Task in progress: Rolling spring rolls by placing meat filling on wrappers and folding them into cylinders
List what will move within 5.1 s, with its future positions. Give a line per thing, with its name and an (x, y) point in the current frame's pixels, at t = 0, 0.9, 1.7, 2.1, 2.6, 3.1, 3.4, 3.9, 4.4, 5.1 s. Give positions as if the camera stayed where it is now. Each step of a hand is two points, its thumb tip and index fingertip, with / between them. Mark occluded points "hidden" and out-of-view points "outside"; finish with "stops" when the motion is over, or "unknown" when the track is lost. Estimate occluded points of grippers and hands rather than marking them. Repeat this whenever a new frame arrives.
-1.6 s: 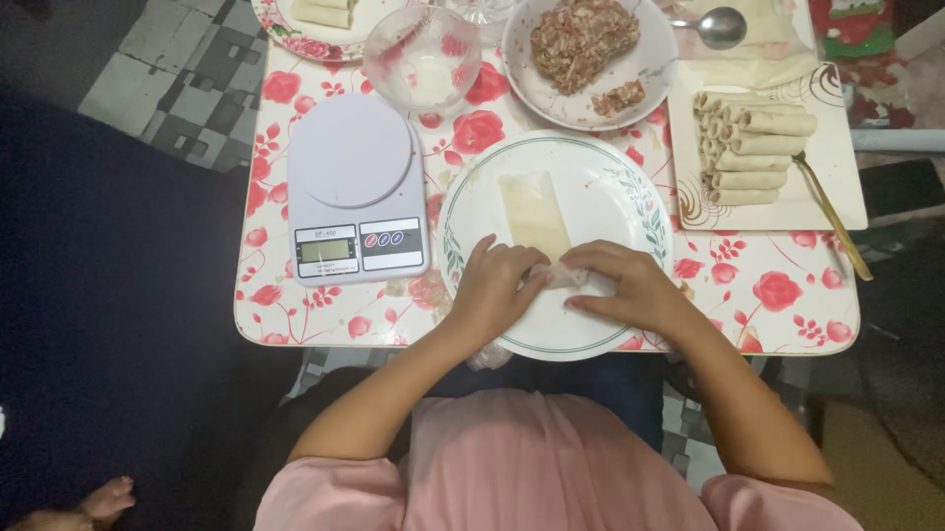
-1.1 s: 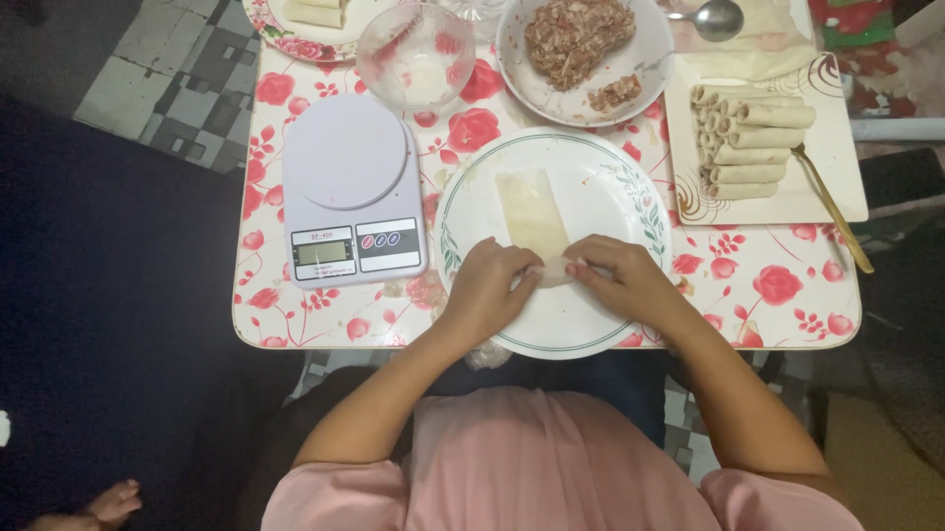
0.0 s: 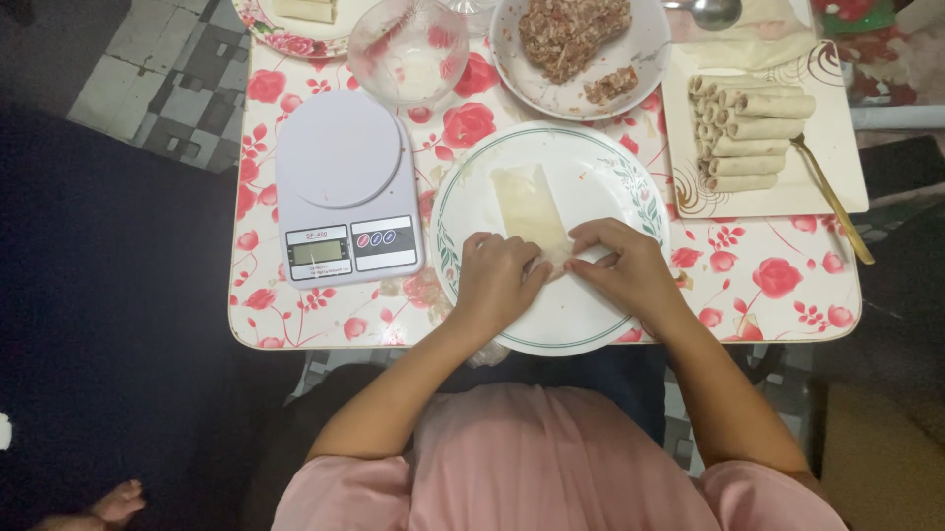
spring roll: (537, 233) (534, 233) (533, 231) (533, 232) (530, 226) (530, 224) (529, 221) (528, 216) (526, 216) (536, 242)
left hand: (547, 266)/(537, 257) (531, 290)/(538, 276) (538, 274)/(536, 270) (534, 275)/(535, 269) (536, 265)/(533, 252) (534, 257)/(531, 253) (530, 256)/(535, 246) (526, 250)/(528, 242) (520, 240)/(521, 235) (529, 266)/(533, 256)
right hand: (570, 264)/(573, 253) (557, 276)/(554, 268) (557, 281)/(554, 264) (554, 269)/(550, 262) (550, 267)/(544, 259) (546, 259)/(543, 248) (545, 251)/(539, 243) (544, 247)/(537, 240) (546, 237)/(543, 232) (555, 265)/(554, 253)

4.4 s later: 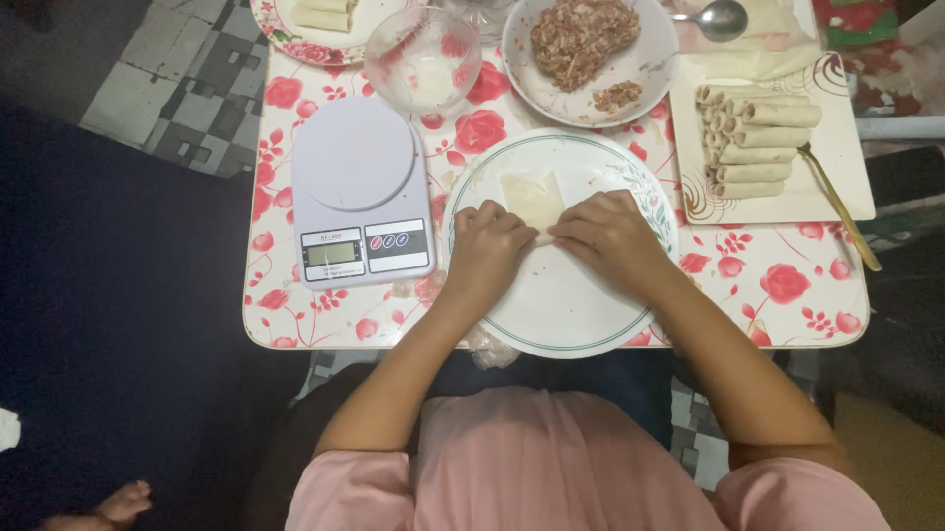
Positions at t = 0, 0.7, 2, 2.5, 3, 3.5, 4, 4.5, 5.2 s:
spring roll: (537, 218) (548, 244) (545, 230) (546, 222) (548, 212) (551, 199) (549, 212) (569, 206) (562, 209)
left hand: (532, 242)/(533, 237) (540, 268)/(544, 258) (536, 234)/(532, 233) (536, 229)/(535, 223) (536, 214)/(534, 210) (532, 205)/(534, 196) (535, 222)/(538, 208) (555, 220)/(561, 206) (549, 221)/(549, 200)
right hand: (558, 239)/(555, 234) (567, 266)/(566, 255) (559, 240)/(558, 231) (561, 230)/(558, 223) (554, 222)/(550, 205) (554, 214)/(551, 186) (559, 210)/(556, 204) (575, 214)/(571, 191) (574, 222)/(572, 202)

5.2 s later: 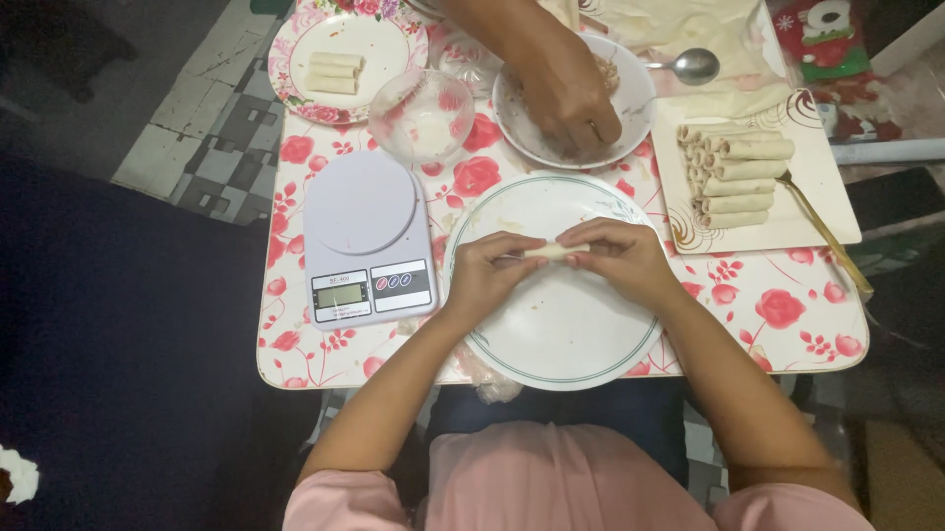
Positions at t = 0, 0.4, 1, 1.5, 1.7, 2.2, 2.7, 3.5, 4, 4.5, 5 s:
spring roll: (555, 251) (558, 256) (552, 257) (558, 260) (568, 260) (567, 262) (567, 265) (574, 257) (567, 254) (582, 245) (600, 237)
left hand: (544, 262)/(542, 242) (549, 267)/(546, 249) (550, 271)/(527, 214) (551, 266)/(522, 204) (553, 267)/(532, 212) (529, 238)/(543, 240) (543, 270)/(543, 257) (546, 262)/(551, 257) (554, 270)/(562, 265) (462, 72)/(454, 48) (511, 70)/(501, 78)
right hand: (568, 262)/(565, 244) (564, 268)/(564, 216) (566, 267)/(557, 255) (566, 269)/(561, 255) (561, 277)/(554, 240) (565, 271)/(556, 253) (566, 273)/(556, 255) (566, 265)/(557, 248) (566, 264)/(555, 247) (579, 257)/(567, 237) (590, 244)/(581, 227)

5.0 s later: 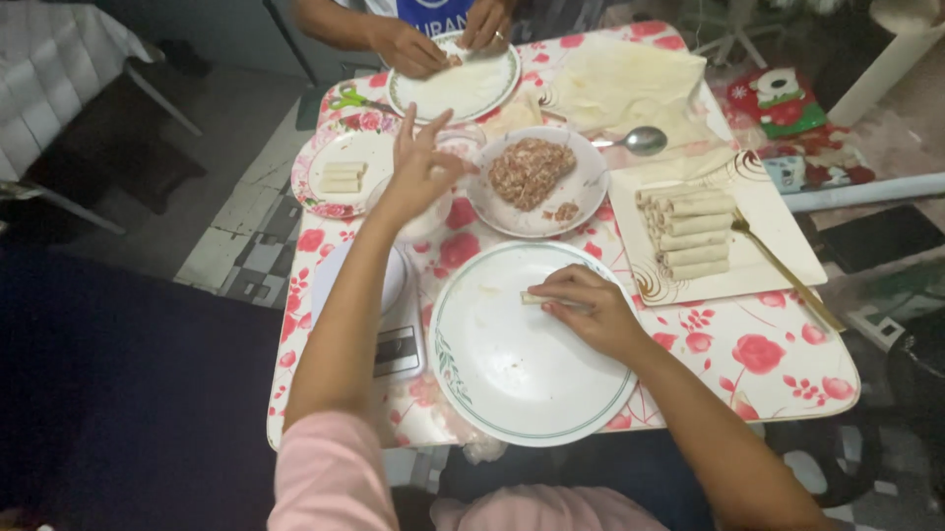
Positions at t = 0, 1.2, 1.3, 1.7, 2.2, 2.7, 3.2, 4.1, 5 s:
spring roll: (551, 298) (534, 306) (532, 307) (531, 311) (530, 318) (534, 306) (542, 293) (569, 294) (549, 304)
left hand: (468, 168)/(464, 174) (524, 316)/(525, 297) (523, 315)/(524, 296) (533, 324)/(539, 322) (540, 337)/(547, 299) (488, 213)/(490, 185) (494, 144)/(495, 140) (570, 330)/(583, 295) (536, 326)/(536, 308)
right hand: (544, 305)/(532, 291) (538, 318)/(545, 280) (542, 318)/(543, 297) (545, 324)/(554, 281) (541, 330)/(554, 259) (545, 317)/(555, 250) (552, 303)/(566, 239) (556, 307)/(602, 222) (547, 315)/(542, 295)

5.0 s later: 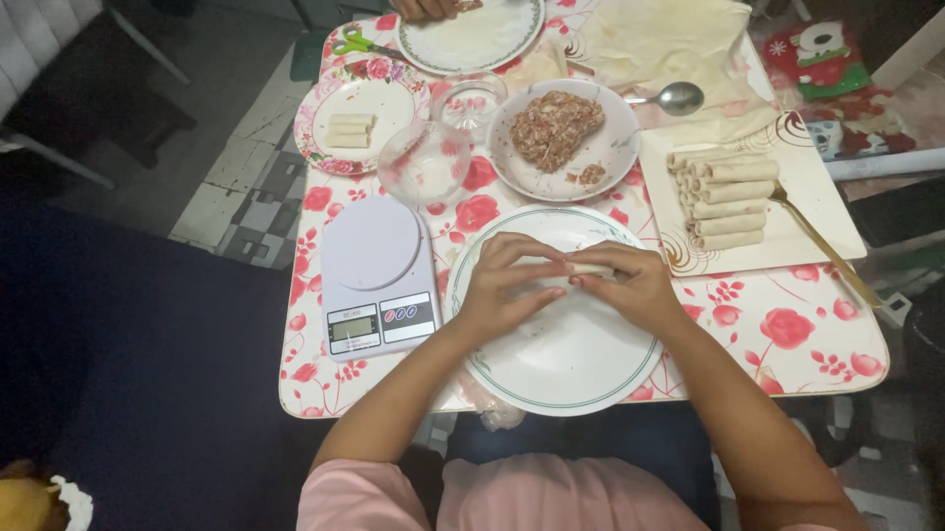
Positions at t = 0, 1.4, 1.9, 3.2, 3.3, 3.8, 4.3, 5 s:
spring roll: (585, 268) (592, 278) (730, 248) (740, 246) stops
thin round spring roll wrapper: hidden hidden hidden outside (636, 22) (542, 245) (556, 270) (555, 270)
left hand: (569, 291)/(570, 272) (558, 292)/(545, 237) (538, 277)/(525, 219) (512, 247)/(524, 216) (522, 250)/(518, 215) (538, 262)/(526, 244) (542, 284)/(513, 253) (530, 291)/(535, 286)
right hand: (576, 280)/(571, 259) (607, 291)/(605, 274) (741, 254)/(748, 232) outside (672, 1)/outside (580, 257)/(597, 239) (586, 254)/(588, 238) (613, 297)/(595, 282)

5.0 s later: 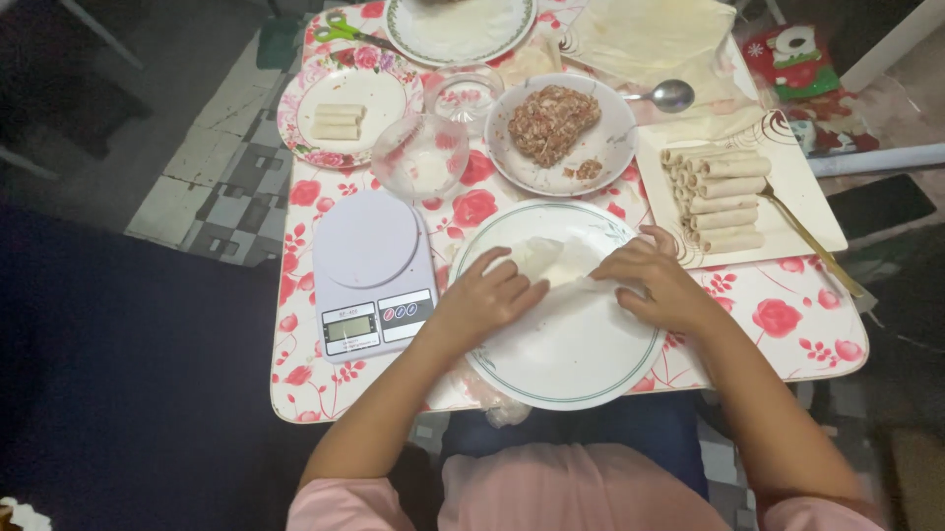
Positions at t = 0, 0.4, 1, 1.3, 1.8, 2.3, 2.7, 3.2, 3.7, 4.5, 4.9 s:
thin round spring roll wrapper: (557, 268) (555, 302) (555, 316) (551, 301) (557, 300) stops
left hand: (536, 291)/(541, 286) (553, 359)/(551, 342) (518, 289)/(513, 274) (492, 283)/(487, 263) (524, 268)/(531, 257) (509, 265)/(514, 245) (493, 249)/(496, 236) (479, 248)/(493, 238) (475, 252)/(493, 244) (472, 243)/(485, 237) (473, 243)/(483, 236)
right hand: (615, 294)/(596, 280) (573, 281)/(559, 275) (596, 287)/(572, 264) (609, 279)/(591, 246) (591, 267)/(576, 250) (600, 163)/(587, 151) (579, 171)/(577, 172) (579, 166)/(574, 155) (576, 161)/(575, 158) (587, 171)/(577, 170) (579, 162)/(571, 155)

